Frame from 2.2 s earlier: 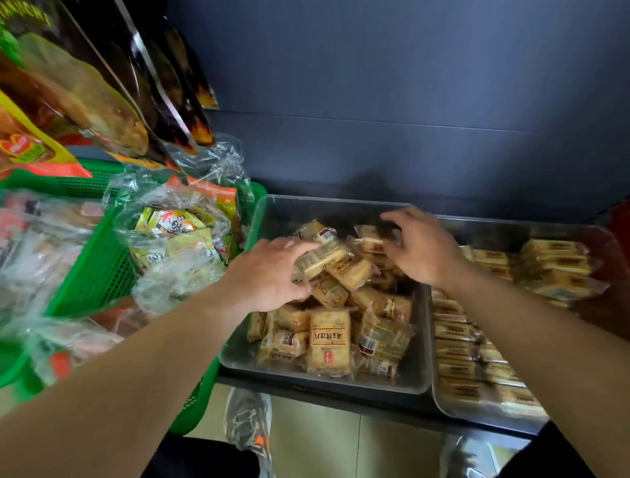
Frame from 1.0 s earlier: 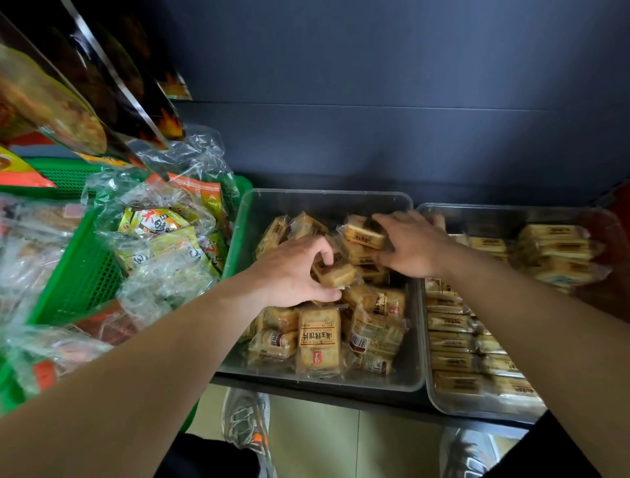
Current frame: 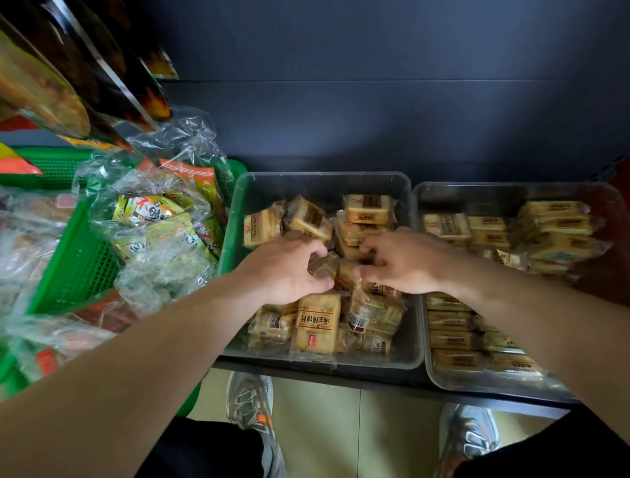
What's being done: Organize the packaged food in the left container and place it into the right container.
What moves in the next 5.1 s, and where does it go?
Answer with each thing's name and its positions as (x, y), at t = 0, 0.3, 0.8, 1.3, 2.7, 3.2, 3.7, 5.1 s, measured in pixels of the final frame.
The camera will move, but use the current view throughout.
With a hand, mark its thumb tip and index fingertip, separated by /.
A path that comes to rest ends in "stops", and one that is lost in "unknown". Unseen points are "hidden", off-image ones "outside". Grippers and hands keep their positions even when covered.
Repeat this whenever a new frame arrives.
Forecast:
cracker packet with barcode label: (374, 313) (366, 310) (364, 309) (369, 305) (373, 272) (376, 276) (376, 276) (381, 234)
blue-label cracker packet: hidden hidden hidden hidden hidden hidden (312, 256) (303, 289)
left hand: (336, 283)/(326, 251) (336, 343)/(333, 253) (339, 328)/(325, 239) (344, 333)/(354, 261) (349, 315)/(347, 286) (349, 353)/(348, 317) (312, 239)/(308, 228) (288, 262)/(294, 264)
right hand: (348, 271)/(359, 263) (360, 338)/(334, 251) (371, 332)/(351, 264) (381, 327)/(357, 268) (376, 255)/(380, 217) (391, 258)/(384, 235) (388, 254)/(382, 216) (375, 255)/(371, 188)

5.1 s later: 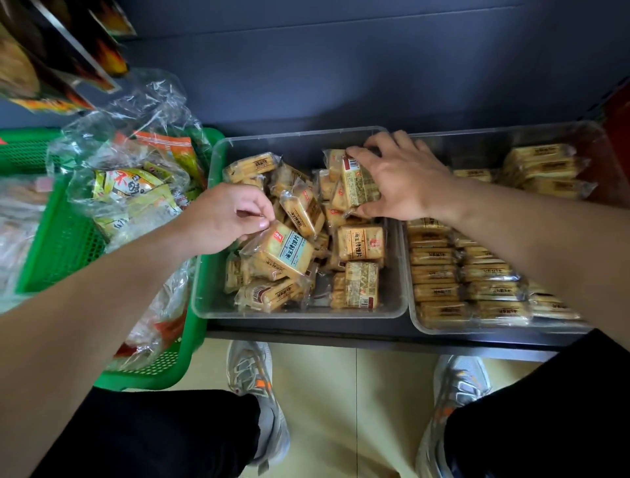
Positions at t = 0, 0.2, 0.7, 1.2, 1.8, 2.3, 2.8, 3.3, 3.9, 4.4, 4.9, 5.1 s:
cracker packet with barcode label: (356, 181) (352, 182) (369, 168) stops
blue-label cracker packet: (285, 248) (285, 243) (408, 187) (427, 201) (411, 197) (377, 206) (350, 210) (381, 206) outside outside (589, 229) (569, 231)
blue-label cracker packet: (361, 285) (361, 285) (361, 285) (372, 282) (311, 243) (303, 225) (279, 239) (298, 214) (475, 191) (570, 211) hidden hidden
left hand: (268, 222)/(274, 223) (269, 213)/(274, 215) (348, 259)/(344, 255) (370, 284)/(355, 245) (321, 229)/(319, 200) (289, 226)/(312, 197) (268, 246)/(273, 236) (286, 225)/(302, 178) (462, 188)/(459, 162) (549, 217)/(564, 197) (580, 235)/(573, 204) (561, 236)/(562, 204)
right hand: (357, 211)/(350, 143) (336, 207)/(328, 142) (397, 190)/(395, 175) (413, 204)/(412, 186) (398, 199)/(397, 184) (368, 202)/(366, 186) (339, 206)/(338, 189) (389, 203)/(370, 203) outside outside outside outside/(628, 187)

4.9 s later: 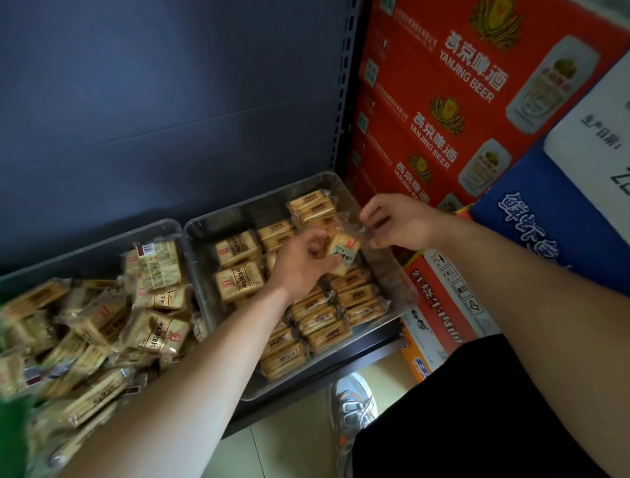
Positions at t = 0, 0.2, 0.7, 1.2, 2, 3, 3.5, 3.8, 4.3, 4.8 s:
cracker packet with barcode label: (157, 264) (157, 264) (157, 264) (157, 264) (157, 264) (139, 259) (133, 286) hidden hidden hidden
blue-label cracker packet: (343, 252) (339, 255) (344, 260) (342, 263) (309, 273) hidden hidden hidden hidden hidden
brown-label cracker packet: hidden hidden hidden hidden hidden hidden (104, 299) (91, 290) (65, 282) (64, 280)
wrapped yellow cracker packet: hidden hidden hidden hidden hidden hidden hidden (157, 335) (157, 335) (190, 367)
left hand: (341, 258)/(332, 236) (337, 260)/(329, 236) (339, 262)/(336, 247) (333, 264)/(330, 241) (76, 413)/(83, 372) (67, 375)/(68, 336) (116, 326)/(89, 277) (84, 298)/(71, 278) (44, 279)/(30, 267) (186, 383)/(177, 351)
right hand: (368, 247)/(358, 224) (363, 237)/(357, 213) (360, 238)/(357, 219) (348, 237)/(343, 216) (149, 361)/(110, 311) (158, 309)/(145, 232) (140, 325)/(107, 273) (160, 294)/(141, 265) (166, 288)/(152, 266) (175, 281)/(163, 262)

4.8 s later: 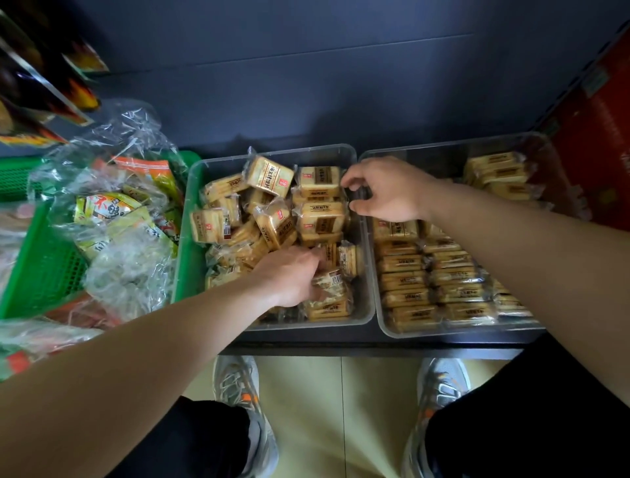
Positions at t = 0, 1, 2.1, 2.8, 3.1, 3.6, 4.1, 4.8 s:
wrapped yellow cracker packet: (329, 286) (270, 197) stops
brown-label cracker packet: (327, 291) (327, 291) (329, 291) (330, 260) (376, 218) (364, 223) (353, 231) (314, 212)
wrapped yellow cracker packet: (328, 310) (328, 310) (328, 310) (328, 310) (328, 310) (327, 307) (276, 256) (241, 284)
left hand: (327, 297)/(322, 268) (267, 211)/(267, 184) (312, 296)/(316, 290) (302, 231)/(303, 227) (317, 306)/(321, 297) (310, 302)/(325, 293) (242, 247)/(258, 233) (254, 236)/(260, 233)
right hand: (349, 205)/(340, 184) (336, 222)/(328, 200) (353, 240)/(344, 221) (328, 260)/(322, 248) (364, 218)/(363, 207) (355, 222)/(351, 208) (340, 222)/(336, 217) (328, 230)/(323, 218)

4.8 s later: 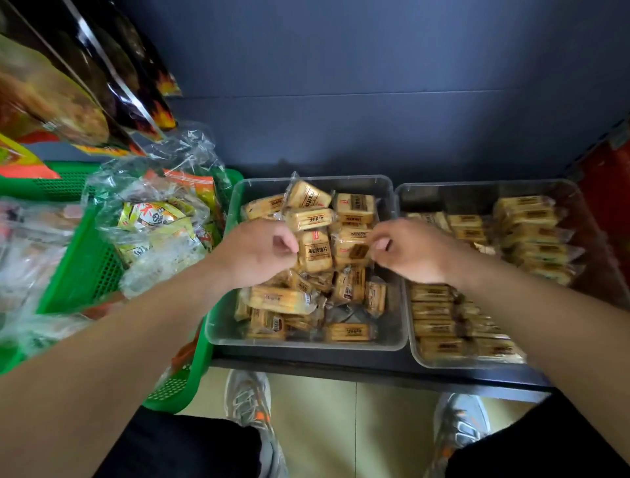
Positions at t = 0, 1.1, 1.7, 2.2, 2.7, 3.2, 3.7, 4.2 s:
brown-label cracker packet: (309, 195) (309, 195) (309, 195) (309, 199) (311, 204) (306, 211) (322, 216) (322, 216)
handful of cracker packets: hidden hidden hidden (341, 230) (340, 239) (340, 261) (344, 257) (348, 253)
left hand: (298, 254)/(303, 252) (359, 252)/(364, 227) (342, 247)/(342, 227) (303, 261)/(293, 230) (307, 262)/(304, 222) (298, 273)/(298, 224) (270, 284)/(266, 248) (257, 300)/(251, 229)
right hand: (367, 254)/(361, 243) (400, 216)/(390, 202) (382, 223)/(376, 189) (340, 255)/(342, 217) (342, 268)/(334, 223) (351, 296)/(320, 228) (347, 285)/(329, 234) (337, 291)/(335, 235)

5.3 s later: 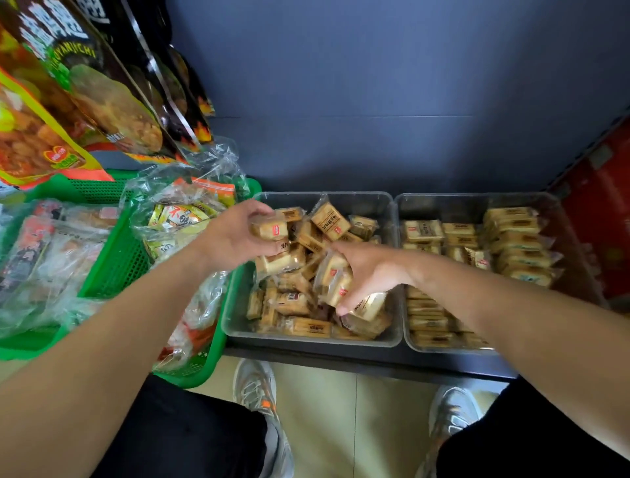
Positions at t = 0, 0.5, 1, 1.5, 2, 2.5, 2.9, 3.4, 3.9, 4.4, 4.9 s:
handful of cracker packets: (340, 284) (483, 299) (428, 313) (428, 313) (428, 313) (428, 313) (428, 313) (428, 313) hidden hidden hidden
wrapped yellow cracker packets: (273, 237) (444, 275) hidden hidden hidden (426, 311) (426, 311) (426, 311) (426, 311) hidden hidden
handful of cracker packets: hidden hidden hidden (317, 229) (316, 231) (371, 224) (431, 213) (480, 266) hidden hidden hidden
handful of cracker packets: hidden hidden (284, 217) (284, 231) (291, 235) (318, 247) (359, 217) (439, 235) hidden hidden hidden
left hand: (282, 252)/(278, 219) (461, 297)/(456, 252) (282, 250)/(266, 207) (292, 258)/(278, 216) (308, 263)/(299, 214) (317, 275)/(324, 251) (358, 239)/(365, 205) (437, 259)/(434, 197) (283, 250)/(279, 227) (298, 255)/(292, 218) (303, 249)/(303, 236)
right hand: (339, 313)/(325, 250) (484, 321)/(476, 259) (337, 236)/(336, 204) (311, 256)/(315, 218) (312, 256)/(312, 224) (365, 245)/(367, 213) (424, 235)/(430, 200) (474, 236)/(483, 210) (342, 219)/(339, 206) (309, 251)/(317, 224) (315, 245)/(317, 236)

